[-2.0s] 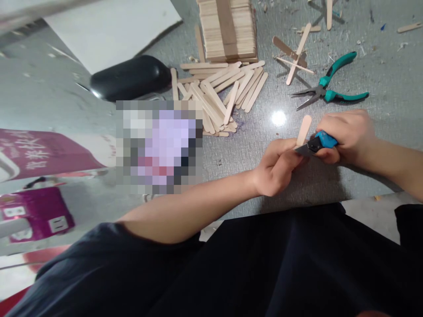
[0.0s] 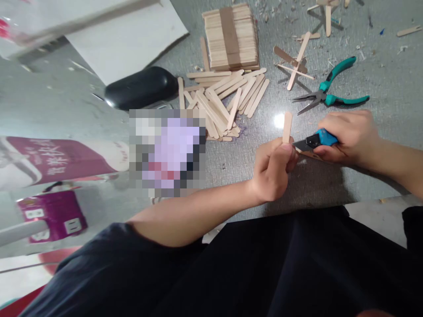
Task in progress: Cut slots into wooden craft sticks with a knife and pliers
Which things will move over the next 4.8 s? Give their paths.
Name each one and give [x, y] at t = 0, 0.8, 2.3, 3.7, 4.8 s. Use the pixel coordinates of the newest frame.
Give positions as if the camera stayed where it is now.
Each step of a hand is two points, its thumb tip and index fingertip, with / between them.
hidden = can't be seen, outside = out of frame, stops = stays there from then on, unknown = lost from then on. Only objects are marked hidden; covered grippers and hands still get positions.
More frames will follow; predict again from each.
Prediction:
blue and black utility knife: [320, 138] [319, 140] [322, 149] [319, 137] [320, 145]
wooden craft stick: [286, 144] [288, 145] [299, 157] [293, 138] [300, 150]
left hand: [286, 138]/[279, 171] [292, 143]/[281, 172] [307, 160]/[289, 181] [301, 137]/[287, 166] [308, 155]/[290, 173]
right hand: [312, 155]/[321, 139] [307, 161]/[319, 139] [310, 164]/[320, 144] [306, 155]/[321, 134] [310, 160]/[320, 141]

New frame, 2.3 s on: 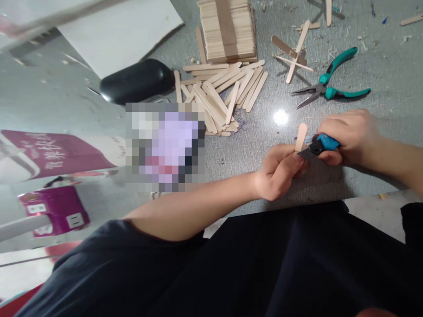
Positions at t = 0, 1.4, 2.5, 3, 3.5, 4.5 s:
blue and black utility knife: [322, 144] [318, 131] [320, 139] [322, 124] [320, 128] [322, 131]
wooden craft stick: [298, 151] [291, 132] [299, 144] [285, 122] [292, 131] [294, 136]
left hand: [305, 153]/[288, 175] [300, 130]/[286, 160] [307, 148]/[288, 167] [301, 117]/[280, 148] [306, 130]/[279, 156] [306, 137]/[279, 160]
right hand: [310, 159]/[320, 139] [306, 149]/[321, 129] [309, 155]/[320, 136] [312, 138]/[323, 126] [311, 142]/[322, 130] [315, 145]/[329, 135]

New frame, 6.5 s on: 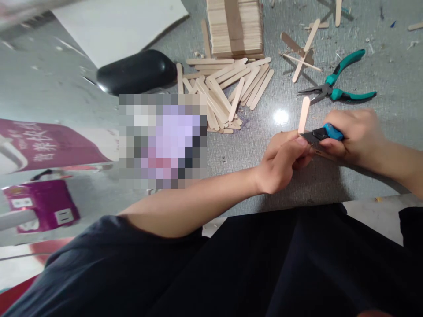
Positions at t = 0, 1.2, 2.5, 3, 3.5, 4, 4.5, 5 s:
blue and black utility knife: [326, 132] [329, 131] [326, 128] [325, 130] [324, 129] [323, 126] [324, 124] [326, 127]
wooden craft stick: [301, 132] [303, 130] [297, 127] [299, 129] [298, 126] [298, 126] [295, 123] [298, 125]
left hand: [307, 139]/[289, 165] [319, 132]/[288, 159] [318, 126]/[285, 154] [313, 132]/[288, 162] [321, 127]/[286, 154] [322, 124]/[283, 154] [320, 109]/[285, 150] [320, 125]/[285, 156]
right hand: [319, 145]/[325, 135] [321, 144]/[338, 136] [316, 139]/[331, 132] [313, 141]/[332, 134] [315, 140]/[328, 135] [314, 140]/[324, 130] [311, 136]/[322, 127] [314, 135]/[333, 135]

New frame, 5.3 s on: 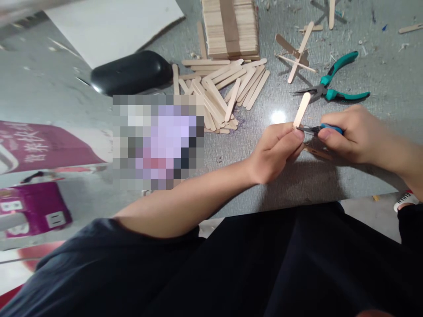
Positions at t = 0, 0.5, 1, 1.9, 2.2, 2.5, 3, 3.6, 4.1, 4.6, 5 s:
blue and black utility knife: [322, 129] [324, 124] [328, 110] [323, 109] [322, 111] [319, 120] [315, 126] stops
left hand: [320, 128]/[285, 159] [319, 121]/[289, 148] [304, 122]/[290, 129] [288, 116]/[288, 123] [287, 122]/[288, 126] [285, 120]/[283, 128] [284, 123]/[283, 129] [287, 128]/[280, 135] [285, 130]/[278, 140] stops
right hand: [308, 134]/[339, 139] [307, 134]/[336, 133] [315, 117]/[332, 122] [305, 116]/[320, 114] [306, 116]/[328, 120] [303, 125]/[327, 127] [307, 127]/[325, 129] [307, 130]/[325, 128] stops

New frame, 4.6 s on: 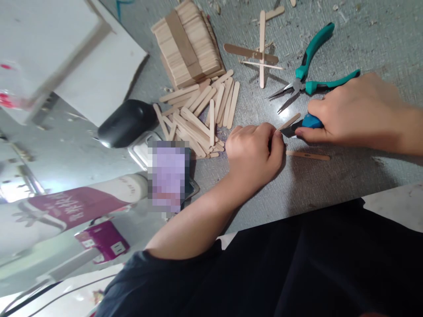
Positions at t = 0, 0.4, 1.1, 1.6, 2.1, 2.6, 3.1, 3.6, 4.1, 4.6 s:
blue and black utility knife: [305, 122] [306, 122] [303, 123] [301, 123] [303, 122] [307, 122] [306, 122] [306, 121] [326, 91] [321, 99]
wooden craft stick: [280, 129] [280, 128] [279, 128] [277, 126] [277, 128] [279, 130] [279, 131] [278, 130] [272, 118] [292, 174]
left hand: [276, 132]/[274, 145] [276, 132]/[274, 144] [276, 132]/[273, 146] [275, 132]/[271, 148] [275, 133]/[272, 146] [275, 136]/[271, 150] [276, 135]/[272, 148] [276, 134]/[270, 148] [263, 124]/[272, 132] [289, 180]/[287, 182]
right hand: [294, 132]/[322, 120] [295, 131]/[323, 120] [292, 133]/[321, 120] [293, 132]/[319, 120] [290, 133]/[317, 116] [292, 135]/[325, 121] [295, 135]/[326, 123] [293, 132]/[322, 120] [294, 103]/[347, 102] [293, 107]/[351, 105]

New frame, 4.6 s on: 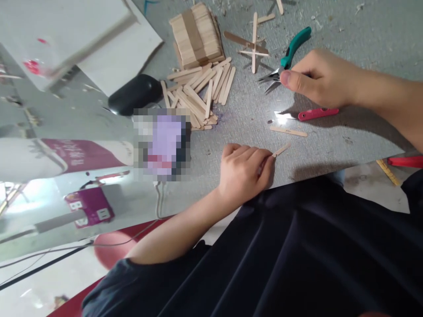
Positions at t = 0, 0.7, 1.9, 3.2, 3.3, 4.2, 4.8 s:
blue and black utility knife: [291, 77] [305, 145] [308, 154] stops
wooden craft stick: [274, 155] [276, 164] [281, 164] stops
left hand: [271, 159]/[270, 163] [280, 171]/[278, 155] [275, 166]/[293, 161] [278, 169]/[297, 164] [278, 172]/[297, 164] [274, 169]/[293, 161] [274, 167]/[291, 160]
right hand: [268, 80]/[317, 85] [286, 156]/[321, 150] [292, 163]/[329, 161] [292, 168]/[329, 164] [294, 165]/[329, 160] [292, 166]/[326, 161] [292, 165]/[324, 162]

